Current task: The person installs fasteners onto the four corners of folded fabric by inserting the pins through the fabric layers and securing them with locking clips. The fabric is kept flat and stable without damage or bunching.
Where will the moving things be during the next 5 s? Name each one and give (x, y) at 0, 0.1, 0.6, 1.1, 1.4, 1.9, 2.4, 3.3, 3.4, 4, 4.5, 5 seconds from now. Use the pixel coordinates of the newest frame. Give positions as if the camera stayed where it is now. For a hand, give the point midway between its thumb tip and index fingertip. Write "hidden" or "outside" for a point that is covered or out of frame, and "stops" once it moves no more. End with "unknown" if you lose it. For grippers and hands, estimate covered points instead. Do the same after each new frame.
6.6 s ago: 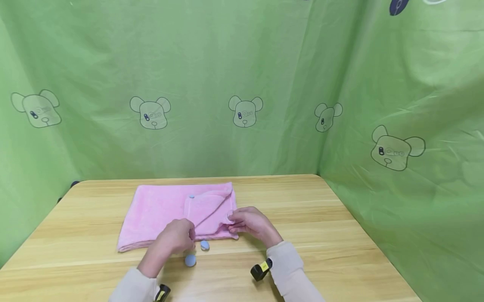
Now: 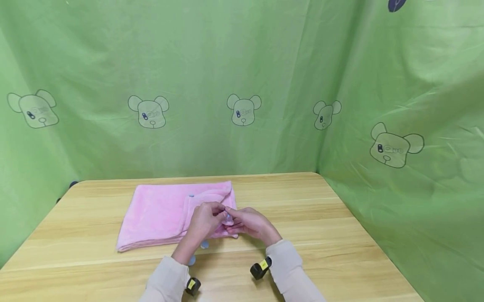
round blue locking clip: (228, 215) (227, 215) (229, 217) (225, 213) (223, 210) (205, 194) (199, 190) stops

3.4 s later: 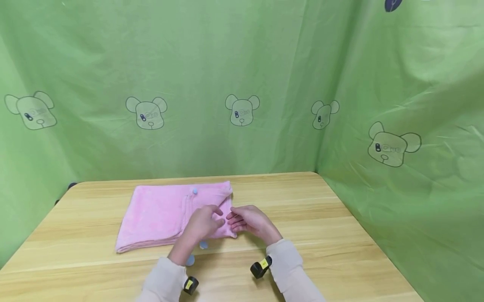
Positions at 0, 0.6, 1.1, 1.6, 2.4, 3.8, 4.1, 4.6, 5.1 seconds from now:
small fastener pin: hidden hidden hidden hidden hidden hidden hidden (259, 222) (233, 215)
left hand: (234, 217) (233, 234) (231, 225) (232, 221) (235, 219) (233, 216) stops
right hand: (241, 213) (241, 214) (238, 216) (241, 218) (243, 213) (272, 223) (270, 221) (270, 212) (246, 214)

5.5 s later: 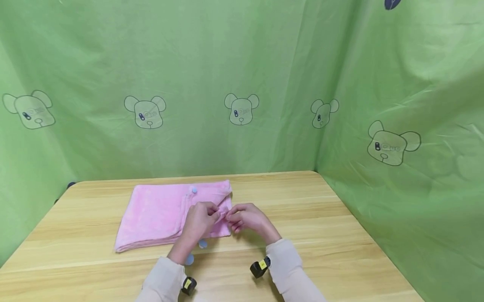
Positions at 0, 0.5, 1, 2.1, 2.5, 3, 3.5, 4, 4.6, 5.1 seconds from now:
left hand: (232, 211) (232, 211) (234, 213) (233, 213) (233, 216) (232, 217) (222, 222) (211, 240) (207, 255) (205, 250)

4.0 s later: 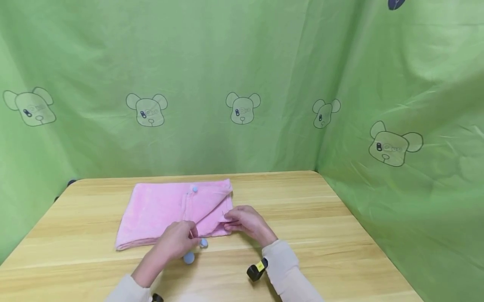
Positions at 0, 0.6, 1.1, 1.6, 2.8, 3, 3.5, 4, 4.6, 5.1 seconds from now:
round blue locking clip: (189, 258) hidden hidden (187, 233) (220, 203) (220, 204) (219, 207) (221, 209) stops
left hand: (212, 239) (208, 254) (206, 249) (202, 234) (235, 203) (234, 204) stops

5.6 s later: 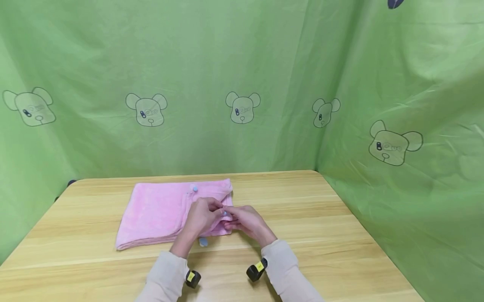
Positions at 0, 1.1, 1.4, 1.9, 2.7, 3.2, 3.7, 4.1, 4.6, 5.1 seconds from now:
round blue locking clip: (225, 212) (219, 199) (208, 193) (197, 191) stops
left hand: (236, 208) (228, 206) (218, 196) (206, 196) (217, 202) (227, 227) (230, 233) (228, 229) (229, 220) (232, 217)

